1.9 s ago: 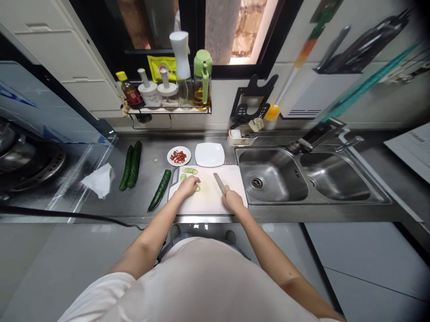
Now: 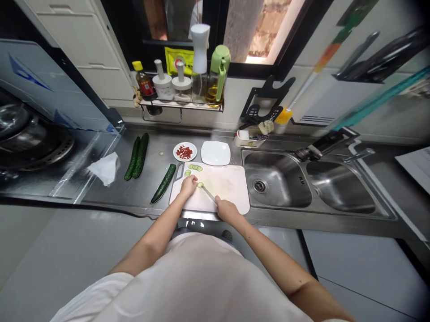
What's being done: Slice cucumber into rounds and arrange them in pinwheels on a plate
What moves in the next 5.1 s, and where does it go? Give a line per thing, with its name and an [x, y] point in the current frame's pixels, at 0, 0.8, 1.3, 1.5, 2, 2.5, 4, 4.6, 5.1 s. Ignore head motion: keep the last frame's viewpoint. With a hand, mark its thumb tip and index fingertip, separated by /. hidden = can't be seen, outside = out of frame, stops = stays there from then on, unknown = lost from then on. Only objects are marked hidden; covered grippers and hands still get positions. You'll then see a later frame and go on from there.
kitchen knife: [212, 197] [211, 195] [210, 194] [210, 193] [211, 192] [211, 192] [212, 195] [224, 186] [223, 186]
right hand: [221, 207]/[216, 202] [220, 205]/[216, 201] [218, 202]/[214, 197] [218, 200]/[214, 197] [218, 198]/[215, 196] [218, 199]/[214, 196] [221, 203]/[219, 200] [229, 197]/[229, 193] [228, 197]/[227, 192]

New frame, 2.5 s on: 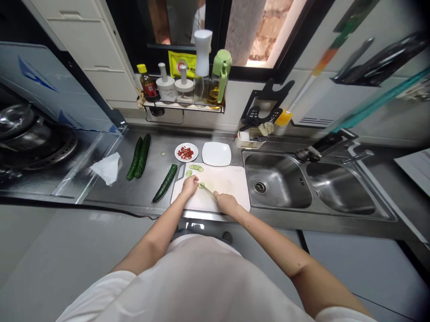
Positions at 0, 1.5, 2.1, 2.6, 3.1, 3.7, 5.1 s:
kitchen knife: [212, 192] [213, 195] [225, 187] stops
cucumber slice: [202, 186] [202, 186] [201, 185] [202, 185] [193, 180] [189, 174] hidden
left hand: [196, 183]/[198, 180] [195, 182]/[198, 180] [201, 185]/[199, 182] [201, 185]/[200, 183] [192, 179]/[192, 177] [186, 175]/[187, 173] [200, 173]/[201, 171]
right hand: [219, 199]/[215, 196] [222, 203]/[219, 200] [230, 197]/[229, 194] stops

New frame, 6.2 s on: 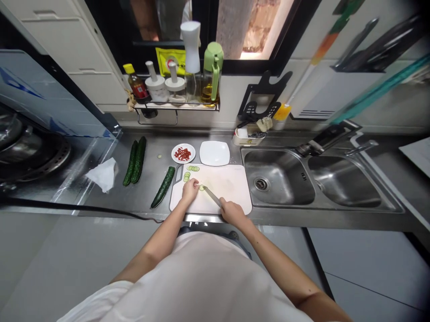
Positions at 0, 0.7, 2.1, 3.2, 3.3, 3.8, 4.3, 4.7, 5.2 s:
kitchen knife: [214, 199] [214, 197] [212, 195] [212, 194] [212, 194] [219, 190] [228, 183] stops
cucumber slice: [202, 188] [202, 188] [202, 188] [202, 188] [202, 188] [202, 188] [203, 187] [204, 187] [187, 177]
left hand: [197, 186]/[198, 183] [197, 185]/[199, 183] [198, 185]/[199, 183] [197, 185]/[199, 183] [197, 185]/[199, 183] [196, 185]/[198, 183] [202, 188]/[200, 185] [201, 187]/[202, 187] [187, 180]/[186, 178]
right hand: [225, 207]/[221, 204] [224, 207]/[220, 202] [222, 204]/[217, 199] [222, 201]/[217, 197] [223, 200]/[218, 196] [229, 198]/[226, 195] [233, 194]/[233, 189] stops

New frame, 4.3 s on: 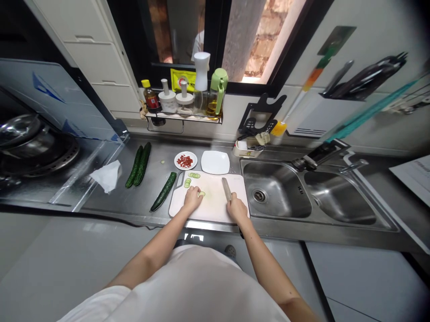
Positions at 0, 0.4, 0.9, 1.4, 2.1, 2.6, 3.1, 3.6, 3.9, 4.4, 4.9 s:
kitchen knife: [227, 191] [226, 192] [225, 190] [225, 190] [226, 190] [226, 191] [220, 196] [214, 206] [213, 206] [212, 203] [211, 203]
cucumber slice: [202, 194] [203, 194] [187, 183] [188, 182] hidden hidden [186, 187] hidden hidden hidden hidden
cucumber slice: hidden hidden [198, 175] [198, 175] [199, 175] [204, 189] [202, 194] stops
left hand: [201, 195]/[200, 192] [201, 194]/[202, 194] [187, 186]/[187, 184] [189, 183]/[189, 179] [197, 175]/[198, 174] [200, 188]/[200, 186] [197, 193]/[200, 191] stops
right hand: [231, 202]/[231, 198] [230, 202]/[229, 198] [229, 201]/[228, 198] [229, 202]/[228, 197] [229, 202]/[228, 197] [229, 202]/[228, 197] [227, 207]/[225, 203] [223, 216]/[220, 212] [223, 217]/[219, 212] [220, 214]/[216, 208] [220, 213]/[216, 209]

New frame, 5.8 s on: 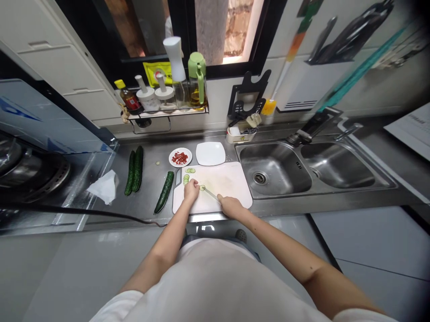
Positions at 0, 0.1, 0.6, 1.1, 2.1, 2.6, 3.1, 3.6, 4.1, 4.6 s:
kitchen knife: [213, 195] [213, 195] [212, 192] [212, 191] [225, 182] stops
cucumber slice: [203, 188] [203, 188] [203, 188] [203, 188] [202, 187] [202, 187] [188, 186] [187, 185] hidden hidden
left hand: [196, 186]/[198, 183] [196, 186]/[198, 183] [196, 186]/[198, 183] [197, 186]/[198, 183] [202, 187]/[200, 184] [201, 187]/[200, 188] [187, 186]/[186, 185] [184, 185]/[185, 183] [191, 173]/[190, 169] [192, 171]/[191, 169]
right hand: [225, 203]/[219, 200] [225, 203]/[220, 199] [222, 200]/[218, 196] [222, 196]/[218, 195] [232, 192]/[231, 189] stops

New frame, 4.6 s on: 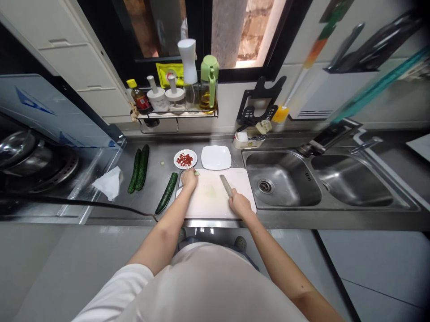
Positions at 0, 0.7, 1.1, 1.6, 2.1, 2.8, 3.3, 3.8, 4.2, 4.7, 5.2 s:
kitchen knife: [228, 188] [227, 188] [227, 187] [218, 197] [218, 203] [216, 200] [216, 200] [216, 200] [215, 200] stops
cucumber slice: [197, 174] [205, 190] stops
left hand: [196, 174]/[195, 172] [204, 189]/[206, 187] [203, 187]/[207, 186] [202, 189]/[203, 187] stops
right hand: [233, 198]/[232, 194] [232, 198]/[232, 194] [232, 198]/[232, 194] [228, 208]/[226, 204] [229, 214]/[226, 210] [227, 212]/[222, 207] [226, 211]/[221, 206] [226, 211]/[221, 206] [225, 210]/[220, 206] [225, 209]/[221, 205] [225, 205]/[221, 203]

